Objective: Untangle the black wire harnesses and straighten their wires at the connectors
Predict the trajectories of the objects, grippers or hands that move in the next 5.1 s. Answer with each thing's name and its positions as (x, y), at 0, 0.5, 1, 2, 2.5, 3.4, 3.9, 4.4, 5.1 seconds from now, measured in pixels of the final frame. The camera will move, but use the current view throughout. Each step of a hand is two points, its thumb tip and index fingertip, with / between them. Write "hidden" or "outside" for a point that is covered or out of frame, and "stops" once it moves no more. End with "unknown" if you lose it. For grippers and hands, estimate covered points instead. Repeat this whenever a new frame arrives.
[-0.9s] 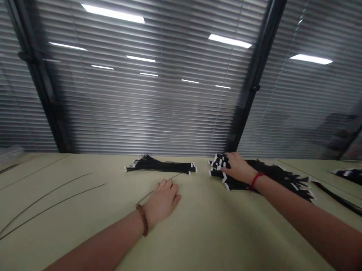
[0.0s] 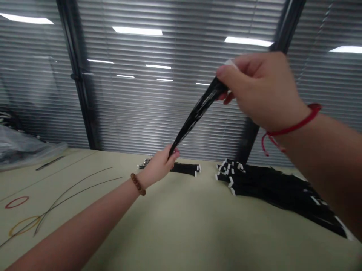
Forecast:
black wire harness with white connectors and loose wire ends: (197, 113) (220, 146) (219, 132) (229, 156) (210, 134) (200, 147) (192, 138) (188, 137) (195, 132)
left hand: (178, 154)/(179, 156) (181, 173)/(189, 159) (170, 125)/(169, 124) (200, 154)/(209, 148) (167, 123)/(170, 123) (181, 151)/(192, 151) (170, 132)/(172, 131) unknown
right hand: (217, 69)/(217, 92) (272, 108)/(262, 110) (298, 112)/(287, 120) (275, 120)/(264, 119) (271, 112)/(261, 113) (220, 122)/(219, 122) (209, 136)/(210, 136) (209, 135)/(209, 136) (210, 129)/(206, 136)

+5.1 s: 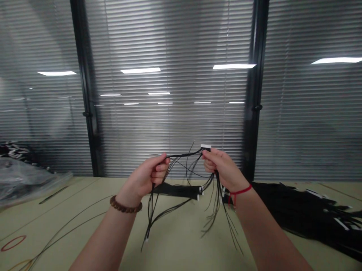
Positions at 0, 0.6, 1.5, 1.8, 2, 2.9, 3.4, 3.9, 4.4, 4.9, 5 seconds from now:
black wire harness with white connectors and loose wire ends: (187, 156) (188, 166) (184, 168) (179, 184) (174, 202) (173, 158) (180, 154) (181, 156) (174, 205) (174, 208) (175, 205)
left hand: (167, 153)/(165, 166) (179, 190)/(181, 182) (168, 168)/(176, 165) (188, 197)/(188, 181) (185, 164)/(187, 173) (127, 138)/(132, 141) (147, 152)/(148, 154) (141, 149)/(140, 153) (180, 165)/(177, 181) (185, 178)/(184, 192) (185, 177)/(184, 189)
right hand: (201, 151)/(199, 158) (199, 151)/(199, 152) (194, 155)/(194, 159) (180, 165)/(178, 170) (172, 172)/(174, 178) (216, 150)/(218, 148) (238, 142)/(238, 141) (237, 145)/(234, 143) (184, 171)/(178, 156) (178, 175)/(176, 172) (183, 170)/(184, 171)

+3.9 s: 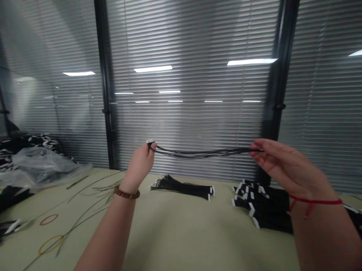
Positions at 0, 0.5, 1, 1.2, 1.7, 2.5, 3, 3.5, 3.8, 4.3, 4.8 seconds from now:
black wire harness with white connectors and loose wire ends: (195, 154) (189, 202) (189, 204) (191, 201) (222, 201) (204, 254) outside outside (195, 270) (196, 269) (196, 267)
left hand: (156, 145)/(155, 149) (196, 163)/(191, 178) (202, 176)/(199, 190) (201, 175)/(199, 187) outside (193, 231)/(199, 244) (198, 270)/outside outside outside (195, 250)/(196, 246) (192, 243)/(194, 241)
right hand: (258, 146)/(254, 143) (200, 169)/(193, 154) (194, 173)/(191, 170) (199, 168)/(199, 169) (220, 163)/(216, 167) (197, 267)/(208, 264) outside outside outside outside/(214, 251) outside

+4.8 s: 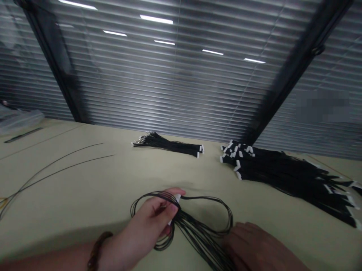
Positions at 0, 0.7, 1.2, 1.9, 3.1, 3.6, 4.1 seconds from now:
black wire harness with white connectors and loose wire ends: (184, 218) (185, 228) (183, 223) (184, 231) (187, 228) (185, 223) (184, 228)
left hand: (183, 204)/(183, 197) (190, 225)/(191, 212) (186, 214)/(188, 205) (190, 224)/(192, 215) (189, 220)/(194, 210) (188, 212)/(191, 203) (189, 219)/(190, 210)
right hand: (236, 247)/(222, 252) (198, 236)/(205, 256) (230, 238)/(227, 247) (207, 239)/(208, 253) unknown

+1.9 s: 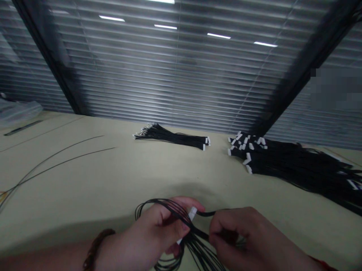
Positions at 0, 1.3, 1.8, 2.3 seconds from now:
black wire harness with white connectors and loose wire ends: (191, 230) (194, 227) (192, 222) (191, 227)
left hand: (199, 225)/(200, 213) (197, 219)/(201, 207) (196, 211)/(198, 200) (197, 219)/(196, 207)

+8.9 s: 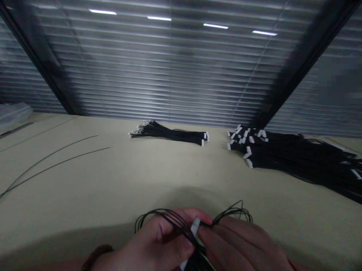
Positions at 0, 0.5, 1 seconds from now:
left hand: (204, 247)/(211, 225) (190, 229)/(198, 212) (200, 240)/(206, 218)
right hand: (218, 251)/(200, 233) (197, 227)/(198, 216) (215, 225)/(210, 236)

